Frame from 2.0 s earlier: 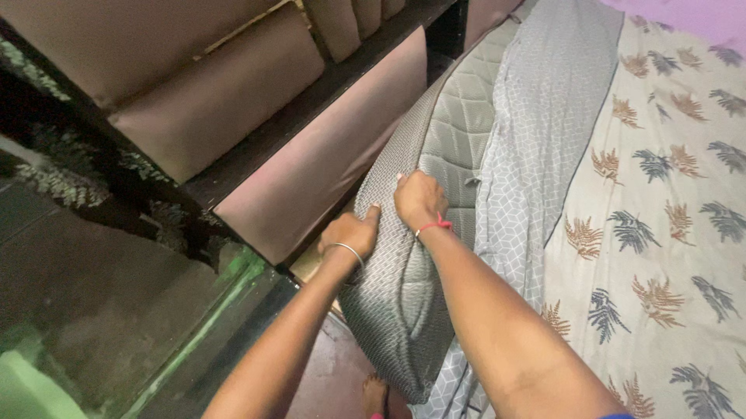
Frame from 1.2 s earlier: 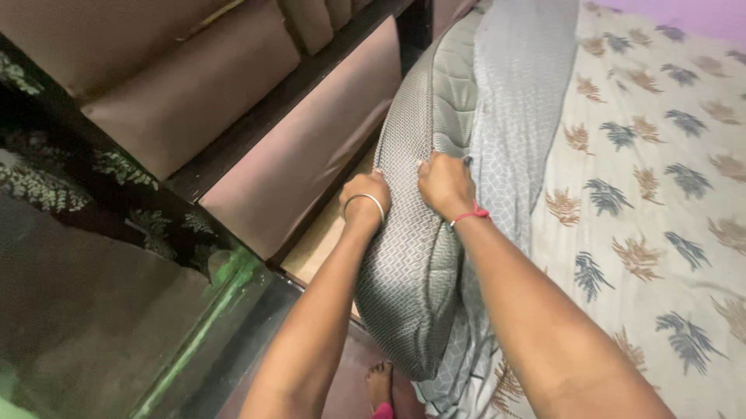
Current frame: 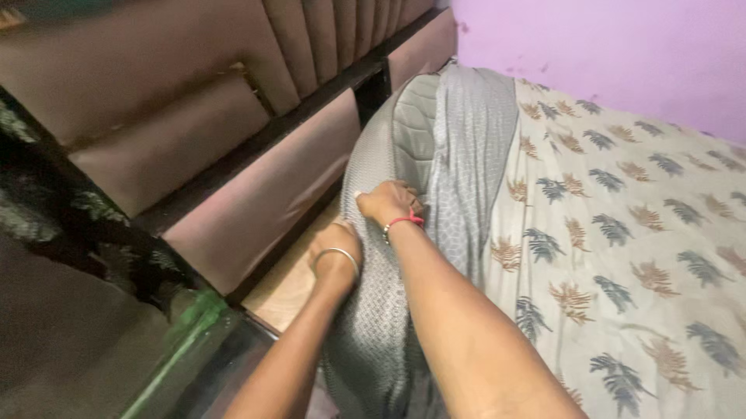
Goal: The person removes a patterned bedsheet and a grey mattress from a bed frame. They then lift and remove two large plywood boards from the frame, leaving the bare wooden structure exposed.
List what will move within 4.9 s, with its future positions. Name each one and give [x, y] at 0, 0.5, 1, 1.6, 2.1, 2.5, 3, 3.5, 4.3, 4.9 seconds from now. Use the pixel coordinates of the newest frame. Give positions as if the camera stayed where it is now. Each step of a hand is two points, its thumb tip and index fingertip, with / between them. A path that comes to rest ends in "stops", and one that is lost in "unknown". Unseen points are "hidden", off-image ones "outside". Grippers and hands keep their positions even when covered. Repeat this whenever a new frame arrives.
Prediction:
grey quilted mattress: [385, 175] [374, 240] [377, 226] [382, 229] [381, 238] [366, 249] [366, 262] [375, 240] [323, 243] [333, 253]
leaf-patterned bedsheet: [594, 227] [589, 266] [601, 258] [612, 239] [643, 274] [592, 290] [615, 300] [615, 267] [577, 298] [601, 272]
left hand: [343, 219]/[340, 236] [343, 220]/[343, 238] [341, 218]/[342, 237] [348, 212]/[345, 231] [339, 224]/[331, 243] [328, 227]/[326, 243] [322, 261]/[320, 276] [337, 242]/[333, 260] [242, 339]/[235, 356] [308, 276]/[301, 275]
right hand: [360, 199]/[407, 191] [380, 191]/[395, 206] [381, 189]/[395, 202] [387, 182]/[400, 199] [379, 191]/[392, 204] [373, 197]/[387, 208] [365, 225]/[378, 236] [377, 204]/[392, 216] [258, 335]/[277, 343] [316, 291]/[330, 290]

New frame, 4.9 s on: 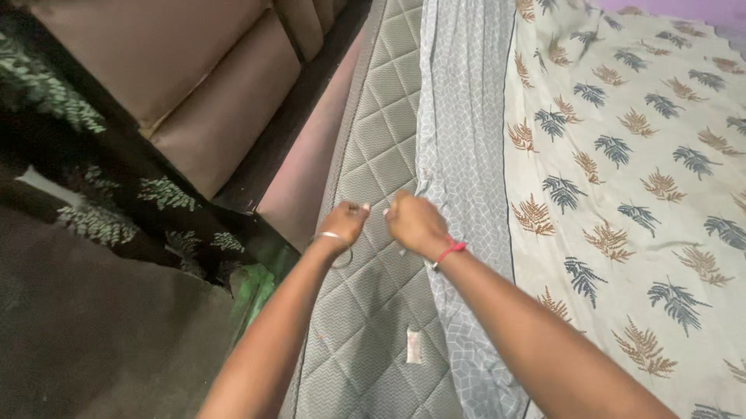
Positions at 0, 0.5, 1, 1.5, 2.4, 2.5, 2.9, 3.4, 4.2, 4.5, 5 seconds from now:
grey quilted mattress: [375, 186] [375, 186] [375, 186] [375, 186] [413, 94] [420, 92] [415, 61] [390, 124] [392, 83] [381, 114] [342, 186]
leaf-patterned bedsheet: [600, 186] [600, 186] [600, 186] [600, 186] [536, 66] [543, 66] [540, 82] [542, 70] [525, 106] [526, 105] [704, 223]
left hand: [367, 207]/[355, 212] [344, 152]/[324, 137] [367, 130]/[347, 115] [359, 117]/[334, 111] [341, 117]/[323, 117] [335, 125]/[319, 123] [280, 146]/[268, 146] [303, 123]/[295, 134] [386, 165]/[353, 158] [363, 163]/[336, 167] [417, 153]/[402, 140]
right hand: [387, 212]/[397, 211] [404, 160]/[428, 156] [404, 88]/[433, 82] [399, 71]/[410, 73] [375, 122]/[378, 121] [382, 118]/[389, 118] [389, 94]/[409, 99] [359, 86]/[377, 86] [362, 108]/[377, 108] [333, 135]/[334, 123] [411, 171]/[409, 157]

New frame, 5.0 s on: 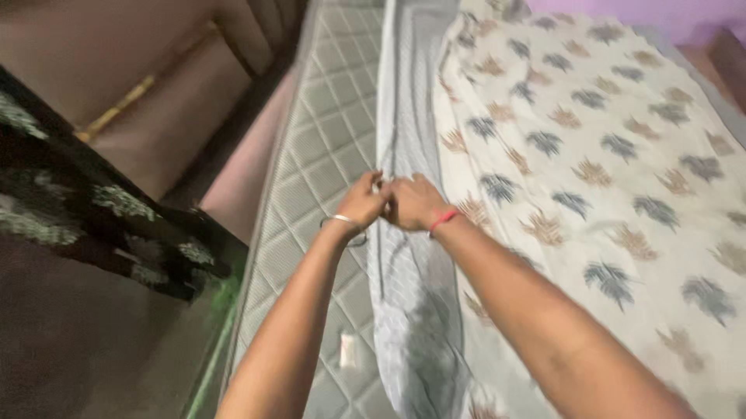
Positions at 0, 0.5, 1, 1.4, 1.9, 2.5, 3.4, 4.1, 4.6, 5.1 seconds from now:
leaf-patterned bedsheet: [571, 186] [571, 186] [571, 186] [571, 186] [571, 186] [571, 186] [571, 186] [571, 186] [571, 186] [663, 284]
left hand: [391, 189]/[377, 171] [637, 284]/[629, 258] outside outside outside outside outside outside outside outside
right hand: [386, 208]/[384, 191] [634, 300]/[638, 263] outside outside outside unknown

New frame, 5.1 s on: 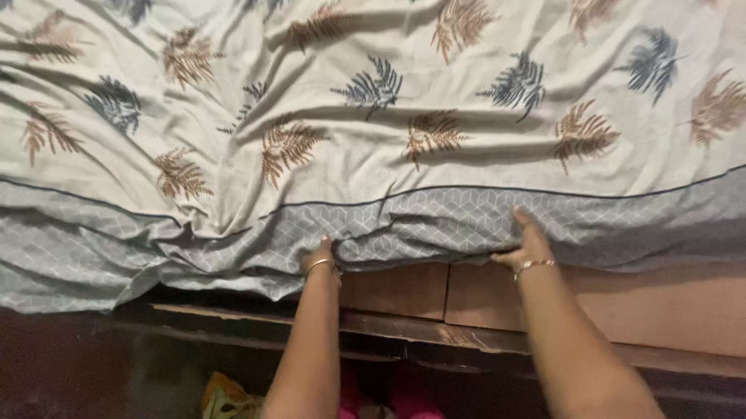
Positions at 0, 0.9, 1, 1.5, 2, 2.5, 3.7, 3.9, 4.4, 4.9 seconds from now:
leaf-patterned bedsheet: [385, 111] [380, 122] [378, 131] [449, 88] [359, 200] [324, 220] [620, 299] [561, 278] [556, 223] [554, 202]
left hand: [328, 235]/[325, 254] [303, 239]/[309, 263] [290, 255]/[298, 276] [224, 308]/[230, 335] outside [207, 285]/[202, 278] outside outside [641, 411]/[622, 389] outside/[743, 235]
right hand: [514, 211]/[515, 224] [526, 206]/[533, 206] [538, 211]/[546, 208] [629, 295]/[639, 334] outside [437, 396]/[434, 377] outside outside outside/[634, 394] outside/[739, 228]

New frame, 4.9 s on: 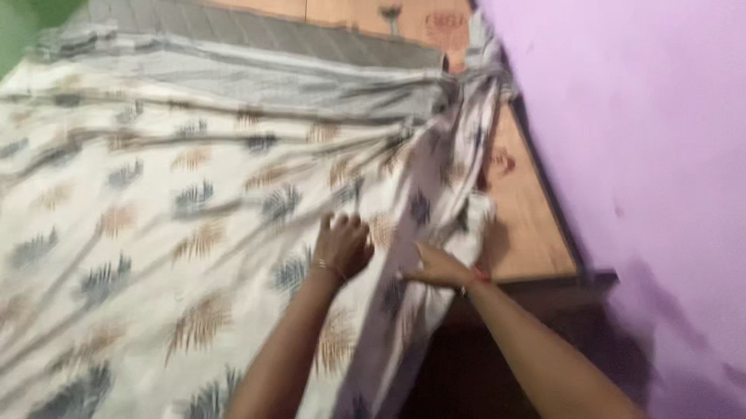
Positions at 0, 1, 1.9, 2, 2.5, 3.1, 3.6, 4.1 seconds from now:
grey quilted mattress: [297, 41] [419, 37] [452, 38] [445, 36] [367, 72] [336, 57] [361, 70] [371, 60]
leaf-patterned bedsheet: [210, 209] [285, 174] [243, 216] [236, 216] [191, 199] [220, 120] [275, 87] [270, 82]
left hand: [373, 242]/[362, 234] [410, 238]/[379, 234] [386, 215]/[382, 223] [380, 225]/[375, 233] [323, 312]/[319, 317] [393, 159]/[393, 157] [454, 121]/[454, 116] [461, 124]/[455, 127]
right hand: [398, 278]/[403, 241] [410, 174]/[422, 198] [421, 156]/[425, 165] [416, 164]/[425, 172] [368, 284]/[375, 288] [441, 147]/[466, 145] [466, 131]/[478, 136] [470, 131]/[469, 135]

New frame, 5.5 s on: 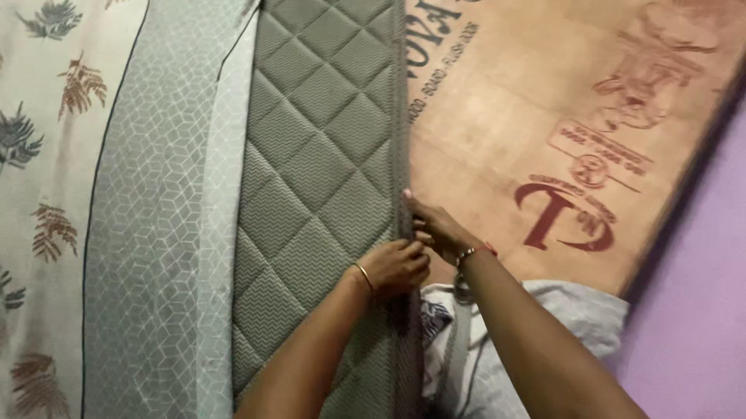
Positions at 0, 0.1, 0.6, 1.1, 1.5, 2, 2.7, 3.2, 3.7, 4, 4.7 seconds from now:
grey quilted mattress: [326, 180] [331, 174] [328, 161] [337, 155] [347, 140] [360, 24] stops
leaf-patterned bedsheet: [111, 209] [112, 207] [63, 221] [19, 220] [31, 172] [143, 63] stops
left hand: [417, 276]/[415, 267] [417, 280]/[414, 271] [405, 283]/[395, 281] [397, 362]/[386, 360] [390, 283]/[391, 267] [346, 110]/[371, 65] outside outside outside outside outside
right hand: [412, 196]/[398, 211] [391, 178]/[396, 198] [388, 182]/[395, 187] [378, 264]/[398, 246] [406, 255]/[427, 239] [505, 126]/[536, 79] outside outside outside outside outside

